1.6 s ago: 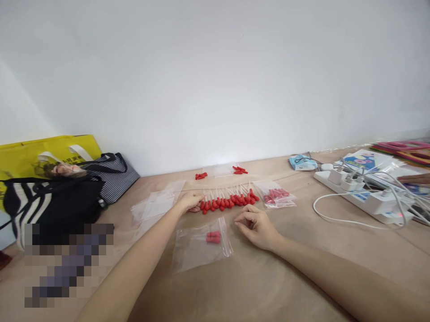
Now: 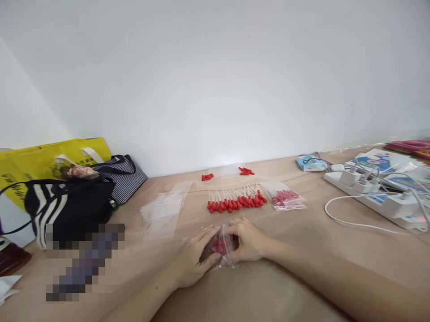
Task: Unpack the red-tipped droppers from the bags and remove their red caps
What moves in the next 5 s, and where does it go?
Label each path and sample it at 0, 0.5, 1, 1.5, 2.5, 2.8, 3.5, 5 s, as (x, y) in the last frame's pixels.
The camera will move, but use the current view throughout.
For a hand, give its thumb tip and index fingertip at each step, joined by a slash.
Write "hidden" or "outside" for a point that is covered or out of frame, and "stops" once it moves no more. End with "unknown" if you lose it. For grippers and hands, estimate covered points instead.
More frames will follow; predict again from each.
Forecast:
clear zip bag: (211, 249) (216, 251) (216, 256) (211, 258) (158, 224) (157, 233) stops
clear zip bag: (283, 194) (283, 194) (283, 194) (283, 194) (283, 194) (277, 192) (279, 194) (243, 237)
bunch of red-tipped droppers: (219, 244) (238, 236) (267, 224) (224, 195) (232, 201) (232, 201) (232, 201) hidden
left hand: (220, 255)/(223, 227) (219, 259)/(222, 227) (221, 267)/(226, 235) (206, 240)/(202, 231) (181, 217)/(178, 207) (219, 206)/(219, 197) (217, 207)/(213, 197) (174, 210)/(175, 203)
right hand: (223, 265)/(222, 244) (242, 243)/(236, 238) (269, 228)/(267, 222) (221, 199)/(219, 195) (236, 198)/(235, 194) (279, 195)/(277, 195) (286, 193)/(291, 194) (255, 220)/(256, 218)

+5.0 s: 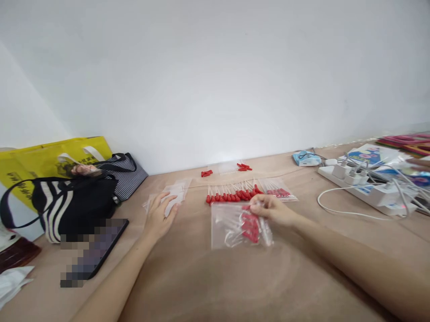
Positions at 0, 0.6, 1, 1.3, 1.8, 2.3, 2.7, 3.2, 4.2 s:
clear zip bag: (240, 225) (218, 235) (219, 236) (219, 239) (217, 240) (219, 239) (218, 242) (216, 242) (217, 246)
bunch of red-tipped droppers: (249, 229) (226, 238) (226, 240) stops
left hand: (176, 204)/(177, 198) (222, 232)/(227, 222) (228, 227)/(237, 217) (229, 223)/(238, 226) (231, 224)/(236, 229) (231, 224)/(236, 230) (229, 222)/(234, 229) (228, 221)/(232, 228) (226, 224)/(232, 232)
right hand: (252, 210)/(253, 210) (243, 227)/(244, 215) (240, 235)/(237, 218) (242, 236)/(237, 220) (244, 232)/(239, 236) (245, 232)/(243, 236) (241, 232)/(238, 234) (236, 227)/(236, 230) (234, 233)/(238, 237)

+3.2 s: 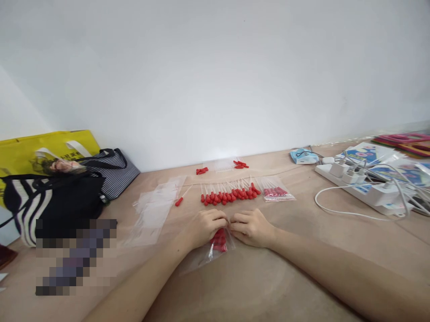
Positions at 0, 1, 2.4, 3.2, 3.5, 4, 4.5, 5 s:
clear zip bag: (209, 246) (209, 250) (211, 242) (213, 237) stops
bunch of red-tipped droppers: (218, 242) (219, 245) (219, 237) (233, 227) (235, 231) (233, 236) (236, 233) (245, 230)
left hand: (223, 222)/(226, 230) (221, 226)/(226, 234) (212, 245)/(217, 218) (211, 245)/(219, 222) (212, 243)/(220, 224) (211, 242)/(220, 224) stops
right hand: (230, 229)/(231, 231) (229, 234)/(233, 239) (225, 253)/(221, 237) (242, 231)/(233, 229) (236, 243)/(227, 229) (227, 245)/(223, 242) (243, 248)/(235, 226) (256, 240)/(243, 232)

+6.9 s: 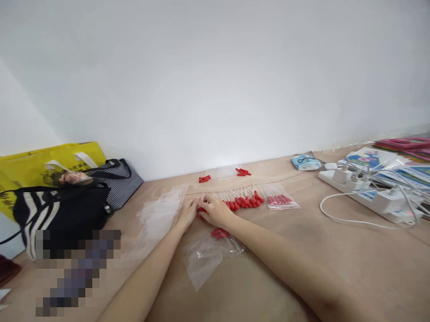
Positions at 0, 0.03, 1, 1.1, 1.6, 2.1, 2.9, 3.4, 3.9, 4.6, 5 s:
clear zip bag: (210, 254) (210, 254) (210, 254) (210, 254) (219, 249) (222, 255) (220, 256) (220, 257) (210, 251) (144, 232) (138, 245)
bunch of red-tipped droppers: (218, 234) (218, 234) (218, 234) (218, 234) (223, 234) (233, 238) (251, 236) (265, 193) (248, 196) (249, 199) (249, 199)
left hand: (199, 198)/(204, 200) (200, 198)/(205, 200) (198, 195)/(202, 194) (194, 197)/(198, 195) (219, 249)/(222, 227) (222, 267)/(226, 232) unknown
right hand: (200, 212)/(197, 206) (199, 214)/(196, 206) (241, 232)/(238, 235) (240, 233)/(237, 235) (228, 242)/(224, 236) (239, 245)/(239, 238) (255, 249)/(246, 231) (266, 196)/(266, 194) (247, 195)/(247, 200) (276, 198)/(288, 201) (284, 183)/(288, 191)

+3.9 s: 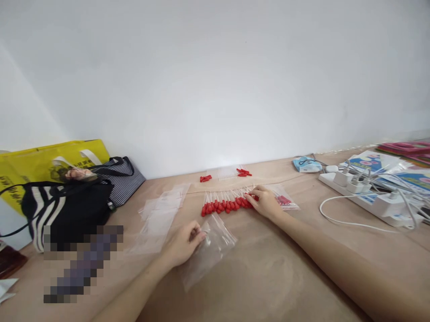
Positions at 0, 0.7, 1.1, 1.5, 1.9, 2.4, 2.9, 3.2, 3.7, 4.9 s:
clear zip bag: (210, 249) (146, 228) (140, 240) (136, 254) stops
clear zip bag: (283, 199) (278, 198) (281, 193) (238, 240) (217, 251) (219, 251) (220, 249) (223, 252) (222, 252) (220, 255)
bunch of red-tipped droppers: hidden hidden (284, 195) (249, 242) (226, 248) stops
left hand: (204, 231)/(198, 236) (162, 216)/(158, 207) (172, 218)/(170, 210) (202, 225)/(205, 211) (225, 250)/(226, 228) (227, 246)/(229, 229) (228, 245)/(230, 229) (232, 232)/(240, 230) (233, 231)/(238, 239) (235, 233)/(231, 242)
right hand: (247, 195)/(248, 200) (276, 199)/(288, 202) (285, 184)/(289, 192) (243, 226)/(243, 221) (241, 231)/(242, 228) (240, 239)/(238, 234) (237, 242)/(242, 248) (238, 241)/(245, 249) (246, 240)/(246, 249) (238, 235)/(242, 244)

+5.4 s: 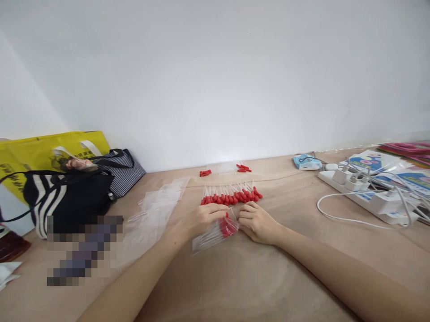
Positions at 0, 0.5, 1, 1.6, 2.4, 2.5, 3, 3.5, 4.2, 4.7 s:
bunch of red-tipped droppers: (225, 229) (228, 228) (230, 227) (243, 222) (265, 187) (261, 178) (230, 193) (234, 196) stops
bunch of red-tipped droppers: hidden hidden hidden (225, 221) (225, 220) (225, 220) (225, 220) (225, 220) (229, 228) (242, 225)
left hand: (221, 217)/(229, 220) (216, 241)/(218, 216) (217, 236)/(220, 215) (216, 236)/(220, 217) (216, 236)/(220, 220) (217, 236)/(220, 220) (215, 238)/(219, 221) (215, 237)/(219, 220) (217, 242)/(223, 225) (216, 246)/(221, 222)
right hand: (239, 224)/(241, 231) (238, 227)/(235, 227) (235, 241)/(235, 226) (250, 232)/(249, 216) (269, 186)/(270, 182) (261, 181)/(263, 177) (231, 196)/(224, 192) (239, 203)/(236, 201) (232, 236)/(236, 223) (239, 233)/(240, 226)

